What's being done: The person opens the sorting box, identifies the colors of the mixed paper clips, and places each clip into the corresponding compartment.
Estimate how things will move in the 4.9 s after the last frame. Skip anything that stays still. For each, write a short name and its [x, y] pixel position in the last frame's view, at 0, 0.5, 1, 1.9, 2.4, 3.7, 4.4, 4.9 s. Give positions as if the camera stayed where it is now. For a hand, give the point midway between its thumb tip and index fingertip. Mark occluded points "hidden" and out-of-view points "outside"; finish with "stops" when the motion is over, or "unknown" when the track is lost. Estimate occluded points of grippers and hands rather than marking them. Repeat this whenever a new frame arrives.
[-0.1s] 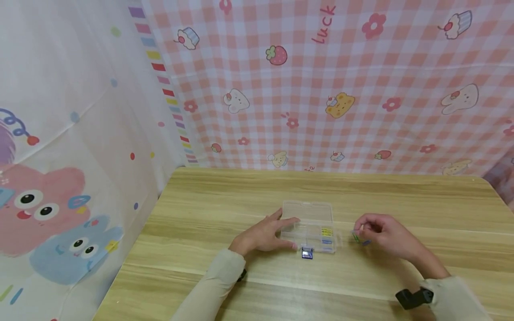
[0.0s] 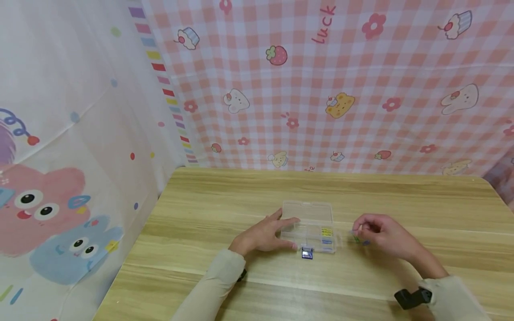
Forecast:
blue paper clip: [352, 233] [340, 235] [334, 237] [328, 239] [326, 239] hidden hidden hidden
right hand: [349, 229] [339, 232] [333, 234] [328, 235] [325, 235] [360, 233] [360, 238] [360, 239]

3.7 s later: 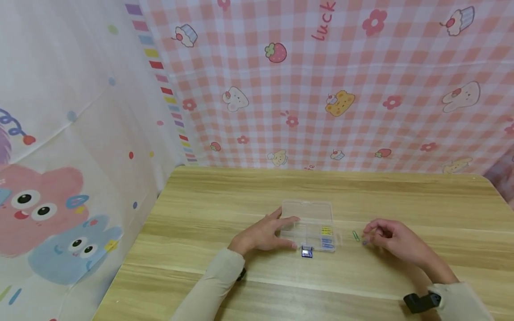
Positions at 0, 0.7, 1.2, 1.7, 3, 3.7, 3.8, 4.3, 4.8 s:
blue paper clip: [366, 241] [366, 241] [366, 241] [367, 242] [366, 242] [363, 235] [361, 234] [347, 230] [337, 230]
right hand: [360, 232] [360, 237] [360, 238] [362, 239] [362, 241] [356, 233] [354, 232] [345, 229] [335, 230]

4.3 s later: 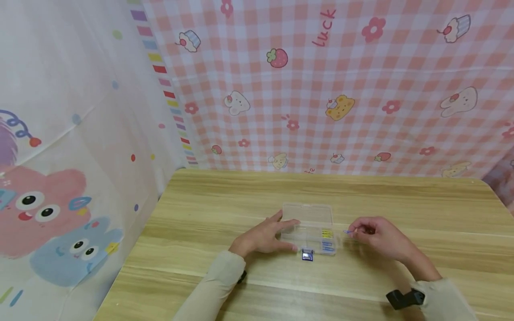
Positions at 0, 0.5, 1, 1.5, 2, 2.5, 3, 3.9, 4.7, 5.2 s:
blue paper clip: [348, 233] [337, 233] [331, 236] [328, 240] hidden hidden hidden hidden hidden hidden
right hand: [345, 231] [335, 232] [328, 235] [327, 237] [330, 235] [347, 232] [366, 225] stops

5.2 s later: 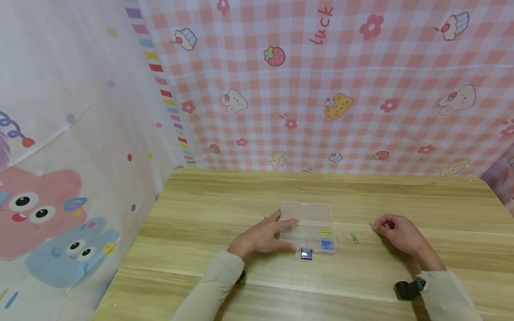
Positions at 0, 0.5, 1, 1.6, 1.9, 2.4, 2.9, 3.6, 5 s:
green paper clip: [373, 226] [373, 228] [368, 228] [352, 223] [342, 222] [325, 221] [316, 222] [313, 225] [312, 233]
right hand: [367, 225] [368, 225] [362, 225] [350, 221] [340, 220] [323, 219] [316, 220] [313, 222] [329, 223]

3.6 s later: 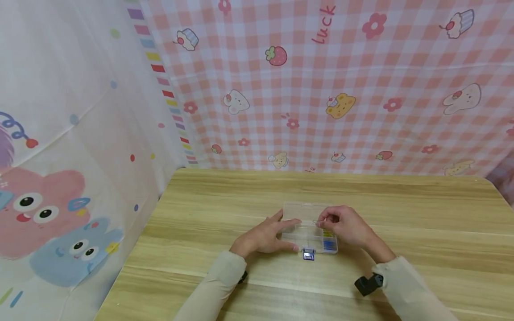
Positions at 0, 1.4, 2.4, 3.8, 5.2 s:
right hand: [315, 222] [332, 224] [353, 233] stops

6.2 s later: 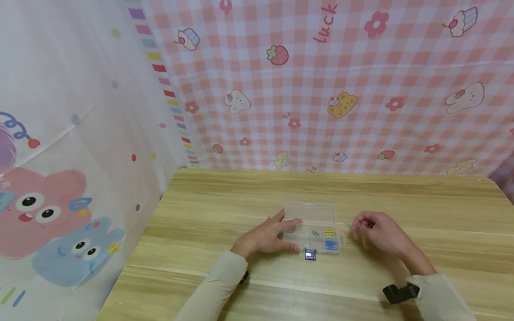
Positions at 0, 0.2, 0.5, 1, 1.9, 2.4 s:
green paper clip: [349, 226] [344, 224] [337, 222] [326, 222] [318, 226] [317, 231]
right hand: [349, 225] [346, 223] [338, 221] [327, 221] [319, 223] [318, 224]

